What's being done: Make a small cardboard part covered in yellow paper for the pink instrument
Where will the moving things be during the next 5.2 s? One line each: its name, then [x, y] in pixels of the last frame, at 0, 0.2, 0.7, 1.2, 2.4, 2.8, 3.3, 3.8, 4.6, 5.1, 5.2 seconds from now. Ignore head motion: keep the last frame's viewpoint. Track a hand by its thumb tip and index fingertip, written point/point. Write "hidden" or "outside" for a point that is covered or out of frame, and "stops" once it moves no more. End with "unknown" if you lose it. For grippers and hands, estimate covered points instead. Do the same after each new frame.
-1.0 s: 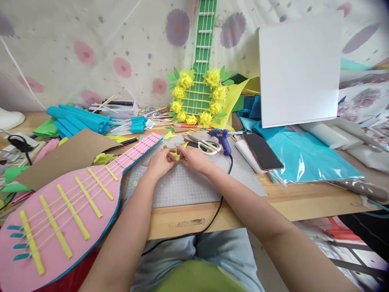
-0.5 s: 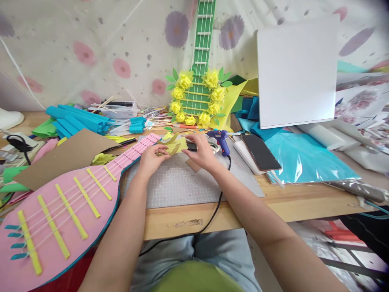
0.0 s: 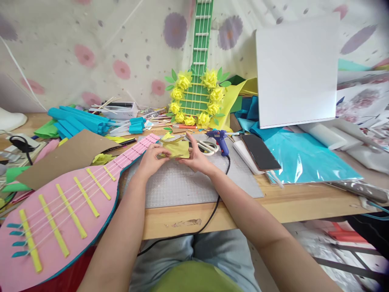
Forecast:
left hand: [168, 157]/[170, 154] [167, 155]/[172, 156] [172, 159]/[178, 158] [174, 160]/[182, 158] [175, 150]/[171, 147] [177, 151]/[172, 148] [174, 149]/[171, 147] [173, 148]/[168, 146] [169, 147]/[164, 146] [173, 151]/[169, 146] [171, 152]/[169, 148]
right hand: [179, 162]/[185, 133] [185, 157]/[187, 135] [178, 161]/[183, 140] [183, 153]/[184, 142] [184, 152]/[184, 143] [182, 154]/[182, 143] [185, 148]/[186, 145] [183, 148]/[187, 144] stops

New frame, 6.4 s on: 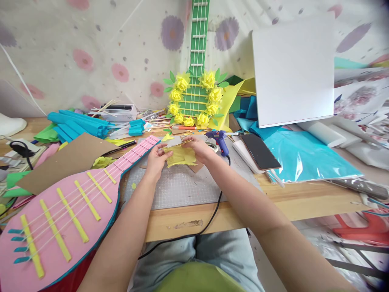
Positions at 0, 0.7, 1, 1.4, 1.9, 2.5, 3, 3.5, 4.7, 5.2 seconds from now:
small cardboard piece with yellow paper: [181, 156] [178, 155] [176, 144] [177, 144] [179, 148] [177, 151] [178, 155] [179, 158] [166, 143] [167, 145]
left hand: [175, 152]/[167, 145] [172, 155]/[175, 154] [178, 156]/[183, 157] [180, 155]/[185, 157] [166, 151]/[167, 145] [172, 149]/[167, 148] [173, 152]/[170, 144] [171, 155]/[174, 154] [162, 138]/[161, 136] [162, 146]/[159, 145]
right hand: [182, 146]/[184, 140] [182, 144]/[187, 137] [187, 144]/[188, 147] [185, 143]/[185, 145] [187, 144]/[190, 147] [185, 149]/[185, 150] [185, 150]/[186, 151] [187, 152]/[182, 152] [211, 146]/[212, 147] [213, 140]/[217, 141]

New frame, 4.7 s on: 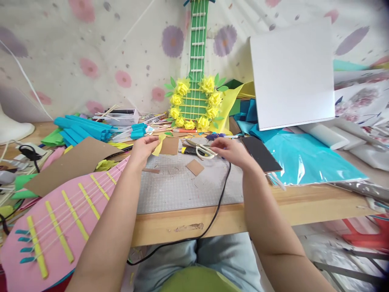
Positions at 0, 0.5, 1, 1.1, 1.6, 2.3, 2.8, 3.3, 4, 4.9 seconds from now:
small cardboard piece with yellow paper: [167, 146] [168, 149] [169, 150] [169, 150] [171, 151] [170, 150] [173, 153] stops
blue hot glue gun: [219, 137] [218, 139] [197, 149] [192, 151] [192, 149] [196, 151] [196, 149] [193, 152] [225, 137] [221, 143]
left hand: [163, 142]/[162, 140] [163, 149]/[160, 148] [162, 148]/[160, 147] [162, 148]/[161, 147] [168, 149]/[166, 148] [164, 148]/[162, 146] [168, 149]/[166, 148] [168, 149]/[166, 148] [166, 151]/[164, 149] [169, 151]/[168, 149]
right hand: [211, 149]/[212, 150] [214, 143]/[218, 144] [194, 154]/[194, 152] [188, 159]/[188, 154] [188, 156]/[188, 151] [191, 158]/[192, 155] [191, 155]/[191, 151] [189, 158]/[190, 155] [220, 139]/[223, 141] [170, 150]/[176, 152]

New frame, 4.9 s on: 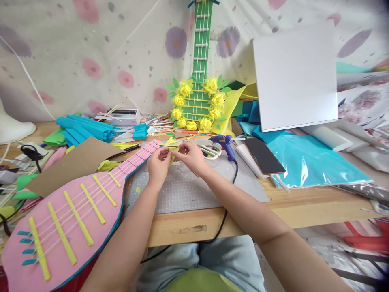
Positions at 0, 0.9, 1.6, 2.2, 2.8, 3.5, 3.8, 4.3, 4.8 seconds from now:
left hand: [172, 152]/[171, 150] [173, 150]/[174, 151] [172, 150]/[172, 152] [174, 154]/[161, 152] [175, 153]/[161, 149] [177, 156]/[165, 147] [177, 152]/[167, 147] [175, 151]/[164, 143] [178, 161]/[164, 142]
right hand: [173, 151]/[179, 152] [176, 152]/[181, 152] [177, 151]/[187, 144] [180, 152]/[185, 144] [179, 152]/[185, 146] [183, 149]/[190, 144] stops

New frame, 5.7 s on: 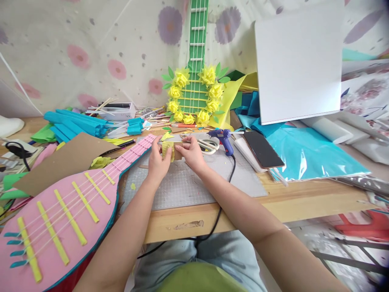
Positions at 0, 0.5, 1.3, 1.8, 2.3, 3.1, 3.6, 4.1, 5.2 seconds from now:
small cardboard piece with yellow paper: [171, 151] [171, 150] [172, 150] [171, 150] [168, 148] [163, 145] [164, 147] [164, 148] [167, 153]
white-handled scissors: [205, 144] [205, 144] [205, 144] [205, 144] [205, 144] [205, 144] [197, 142] hidden [184, 150]
left hand: [172, 150]/[163, 137] [176, 152]/[162, 137] [177, 158]/[164, 138] [176, 157]/[161, 136] [149, 140]/[150, 145] [158, 147]/[145, 145] [160, 149]/[149, 144] [161, 147]/[146, 144] [167, 150]/[153, 142]

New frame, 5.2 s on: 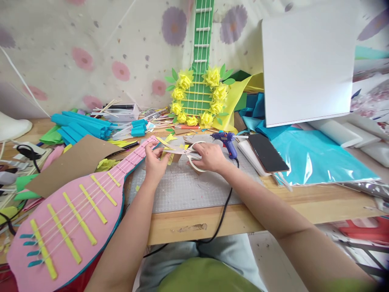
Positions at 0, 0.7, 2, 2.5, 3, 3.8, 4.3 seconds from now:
small cardboard piece with yellow paper: [171, 156] [174, 158] [170, 151] [166, 150] [164, 144] hidden hidden
white-handled scissors: [188, 153] [190, 153] [193, 144] [180, 144] [183, 133] [173, 153] [174, 154]
left hand: [171, 154]/[157, 145] [174, 155]/[160, 146] [167, 150]/[152, 146] [163, 147]/[150, 148] [166, 149]/[157, 147] unknown
right hand: [189, 159]/[194, 153] [193, 159]/[198, 152] [193, 150]/[200, 147] [175, 156]/[181, 149] [178, 144]/[182, 139] [175, 161]/[181, 155] [174, 160]/[182, 156]

